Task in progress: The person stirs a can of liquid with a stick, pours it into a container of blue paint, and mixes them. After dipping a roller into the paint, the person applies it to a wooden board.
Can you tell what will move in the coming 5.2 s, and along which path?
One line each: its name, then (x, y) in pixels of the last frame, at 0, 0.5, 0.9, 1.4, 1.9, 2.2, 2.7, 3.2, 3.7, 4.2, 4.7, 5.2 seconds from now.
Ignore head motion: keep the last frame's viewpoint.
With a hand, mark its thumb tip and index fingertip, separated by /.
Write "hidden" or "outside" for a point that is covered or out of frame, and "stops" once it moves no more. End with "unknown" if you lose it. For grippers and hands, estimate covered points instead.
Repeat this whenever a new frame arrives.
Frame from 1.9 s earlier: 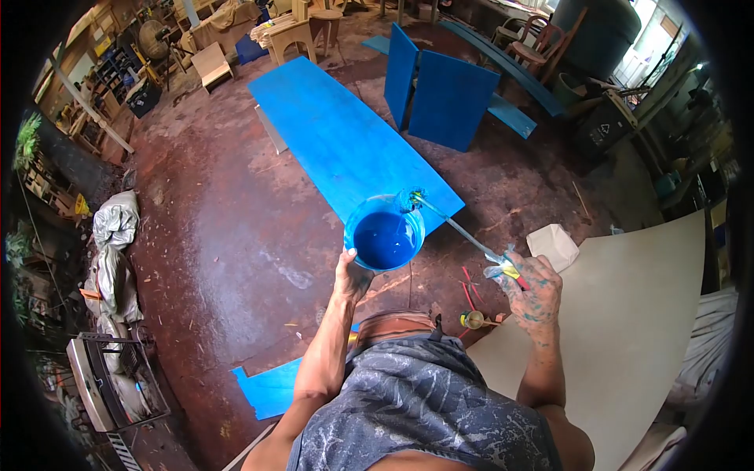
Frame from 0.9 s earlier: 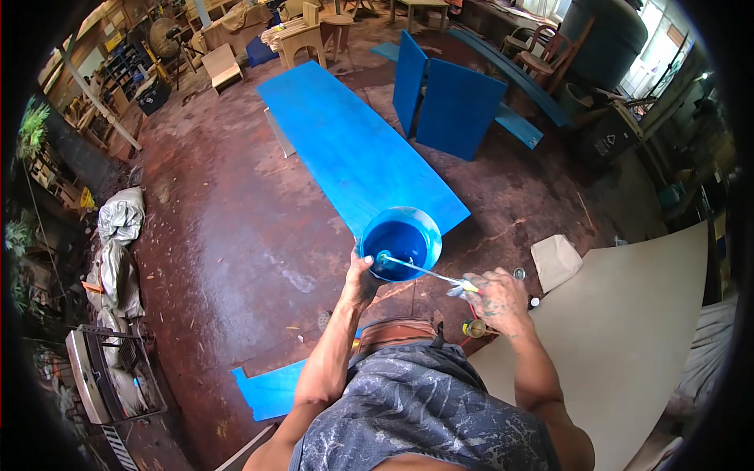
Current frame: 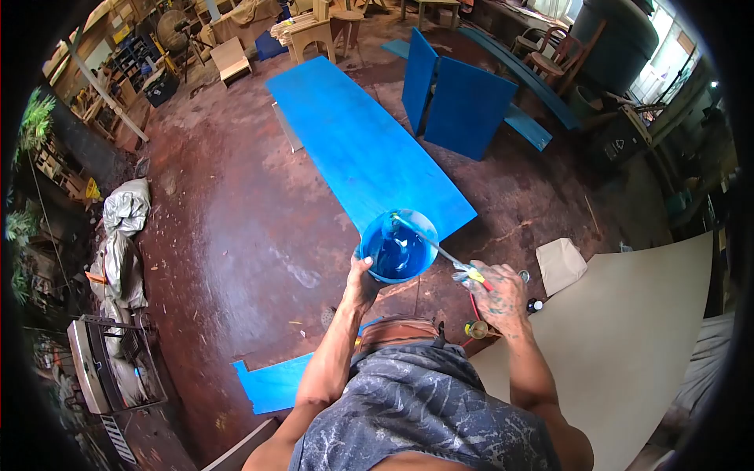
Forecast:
plastic container of blue paint: (398, 246) (395, 238) (395, 238) (395, 239) (395, 239) (394, 239) (395, 238) (391, 236) (385, 233) (341, 275) (326, 300) (321, 307)
small paint roller with red and yellow handle: (438, 248) (456, 239) (457, 239) (457, 242) (457, 246) (455, 247) (453, 249) (451, 233) (435, 247) (418, 248) (427, 267) (402, 243)
left hand: (369, 259)/(374, 238) (366, 251)/(372, 230) (367, 251)/(371, 230) (367, 253)/(373, 230) (366, 254)/(371, 231) (366, 254)/(370, 231) (366, 253)/(372, 229) (364, 250)/(368, 228) (363, 244)/(363, 231) (321, 288)/(329, 278) (304, 314)/(314, 302) (297, 321)/(308, 307)
right hand: (470, 285)/(474, 262) (499, 289)/(504, 262) (501, 290)/(507, 261) (501, 290)/(506, 263) (501, 291)/(506, 265) (503, 291)/(507, 266) (506, 290)/(507, 264) (472, 282)/(475, 266) (453, 272)/(444, 281) (427, 264)/(425, 274) (434, 287)/(435, 287) (411, 254)/(410, 260)

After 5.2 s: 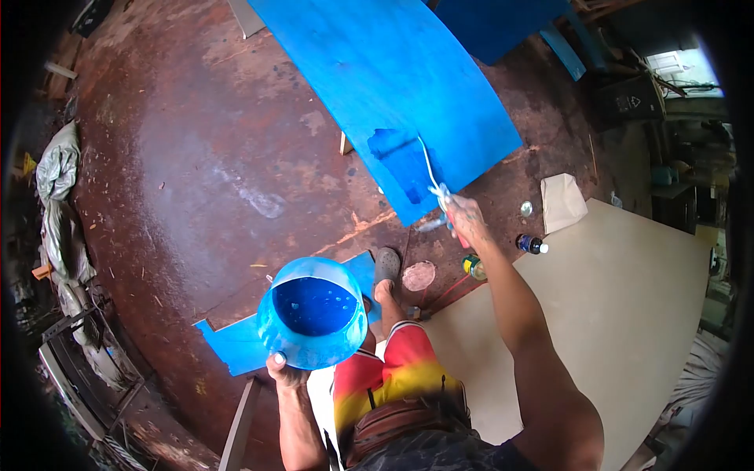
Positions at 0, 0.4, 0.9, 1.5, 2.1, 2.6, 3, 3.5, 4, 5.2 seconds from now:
plastic container of blue paint: (312, 313) (316, 317) (315, 321) (315, 325) (302, 325) (224, 303) (104, 194) (77, 82) (80, 38) (92, 27)
small paint roller with red and yellow handle: (430, 175) (460, 224) (430, 186) (445, 220) (417, 173) (374, 114) (335, 55) (305, 25) outside (315, 34)
left hand: (280, 356)/(287, 310) (279, 361)/(289, 312) (281, 365)/(287, 318) (277, 368)/(286, 321) (266, 370)/(272, 322) (190, 354)/(207, 303) (60, 251)/(96, 203) unknown
right hand: (445, 197)/(440, 204) (476, 260)/(470, 267) (447, 217)/(443, 227) (462, 255)/(457, 263) (436, 204)/(435, 215) (387, 132)/(389, 143) (345, 69)/(350, 80) (310, 34)/(316, 43) outside/(285, 1) (330, 48)/(333, 53)

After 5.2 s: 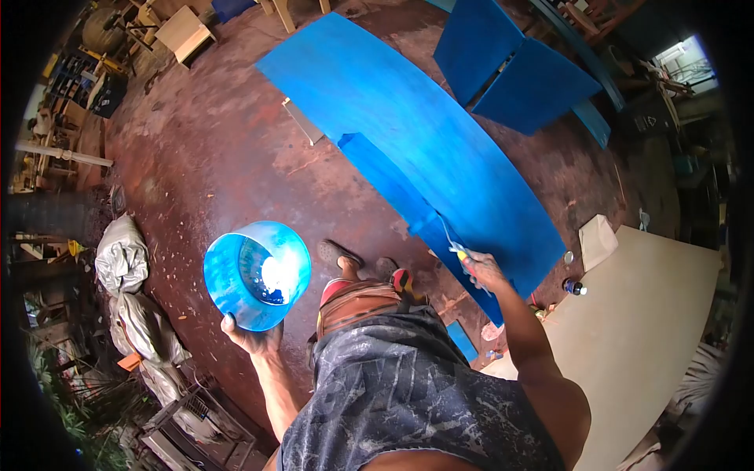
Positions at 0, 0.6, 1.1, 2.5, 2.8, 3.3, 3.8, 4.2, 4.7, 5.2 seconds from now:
plastic container of blue paint: (257, 276) (199, 257) (154, 215) (148, 66) (153, 51) (170, 13) outside outside outside outside
small paint roller with red and yellow handle: (447, 235) (374, 156) (329, 108) (293, 79) (284, 75) (264, 43) (242, 73) (263, 48) (309, 18) (315, 14)
left hand: (225, 316)/(233, 274) (176, 292)/(187, 260) (131, 243)/(147, 220) (122, 73)/(140, 68) (133, 56)/(142, 52) (150, 12)/(165, 11) outside outside outside outside
right hand: (466, 260)/(461, 252) (393, 174)/(392, 172) (340, 117)/(341, 118) (299, 84)/(305, 84) (283, 82)/(295, 85) (262, 56)/(269, 54) (223, 85)/(232, 86) (247, 58)/(256, 60) (294, 26)/(302, 28) (303, 21)/(311, 23)

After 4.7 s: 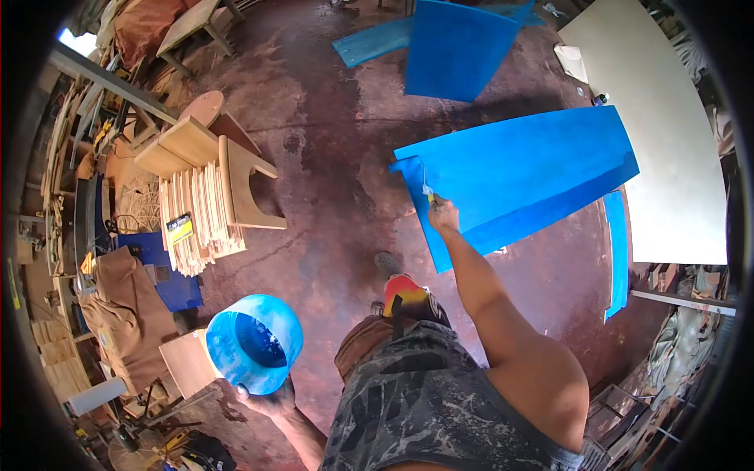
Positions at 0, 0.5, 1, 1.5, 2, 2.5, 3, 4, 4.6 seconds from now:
plastic container of blue paint: (254, 343) (238, 325) (265, 350) (282, 346) (291, 316) (294, 319) (302, 338) (286, 355) (309, 254)
small paint roller with red and yellow handle: (423, 180) (427, 170) (466, 269) (480, 271) (456, 187) (437, 146) (464, 238) (493, 267) (500, 252)
left hand: (238, 388)/(234, 349) (218, 370)/(219, 329) (237, 388)/(242, 344) (249, 382)/(257, 336) (266, 364)/(261, 318) (274, 370)/(263, 327) (274, 382)/(275, 334) (260, 396)/(259, 348) (272, 297)/(284, 244)
right hand: (432, 203)/(431, 195) (438, 189)/(438, 182) (474, 296)/(474, 286) (489, 299)/(490, 289) (466, 214)/(465, 204) (448, 170)/(447, 163) (475, 267)/(475, 256) (499, 299)/(501, 289) (496, 284)/(500, 277)

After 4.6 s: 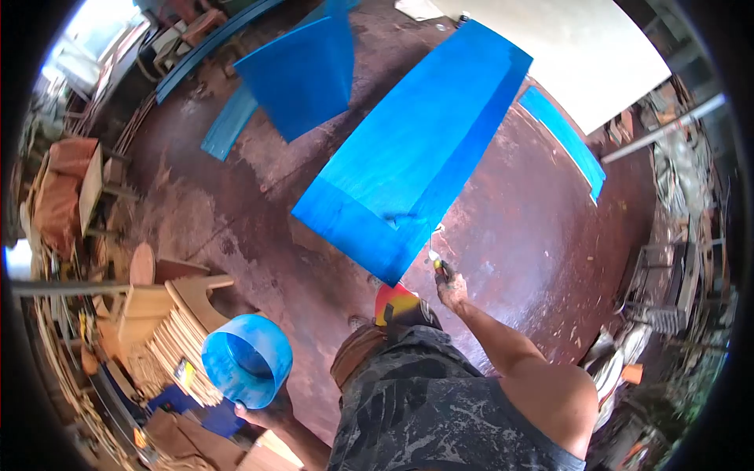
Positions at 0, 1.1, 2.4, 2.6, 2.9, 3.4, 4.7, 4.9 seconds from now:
plastic container of blue paint: (246, 360) (478, 185) (552, 40) (554, 41) (553, 42) (564, 45) (605, 79) (607, 84)
small paint roller with red and yellow handle: (426, 240) (603, 193) (548, 58) (539, 53) (520, 37) (482, 18) (546, 43) (534, 35)
left hand: (235, 405)/(230, 361) (473, 207)/(455, 181) (567, 37)/(544, 41) (571, 39)/(548, 43) (572, 40)/(549, 45) (585, 40)/(566, 52) (626, 83)/(606, 90) (629, 87)/(610, 96)
right hand: (439, 271)/(442, 261) (602, 228)/(600, 222) (563, 68)/(558, 65) (554, 62)/(549, 59) (534, 45)/(528, 43) (493, 26)/(492, 27) (561, 45)/(556, 44) (546, 32)/(542, 32)

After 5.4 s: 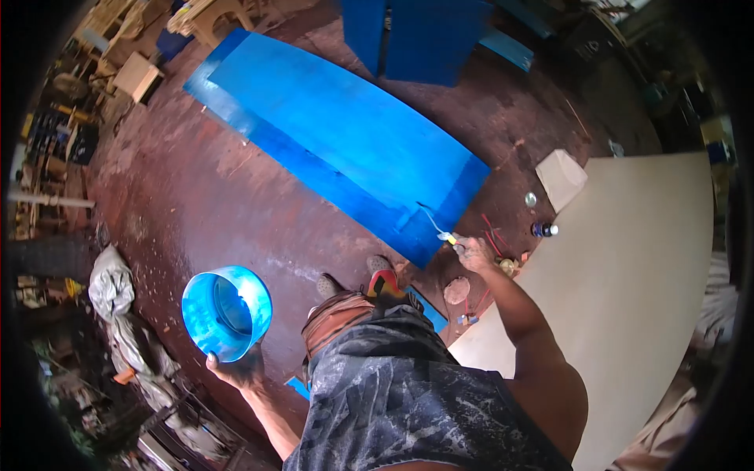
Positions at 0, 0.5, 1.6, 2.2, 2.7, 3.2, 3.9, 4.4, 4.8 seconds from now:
plastic container of blue paint: (226, 313) (230, 345) (243, 329) (236, 337) (235, 337) (243, 330) (239, 330) (202, 307) (166, 282)
small paint roller with red and yellow handle: (431, 224) (353, 167) (448, 262) (328, 176) (350, 188) (464, 270) (406, 210) (358, 156) (310, 126)
left hand: (210, 356)/(209, 317) (224, 388)/(217, 352) (231, 374)/(224, 332) (230, 380)/(224, 346) (226, 378)/(221, 343) (228, 377)/(222, 332) (228, 374)/(223, 334) (203, 354)/(202, 322) (154, 316)/(160, 290)
right hand: (457, 246)/(454, 238) (376, 181)/(375, 177) (474, 283)/(470, 271) (347, 191)/(345, 184) (375, 206)/(372, 194) (490, 293)/(487, 283) (431, 231)/(428, 222) (388, 169)/(388, 173) (327, 137)/(331, 136)

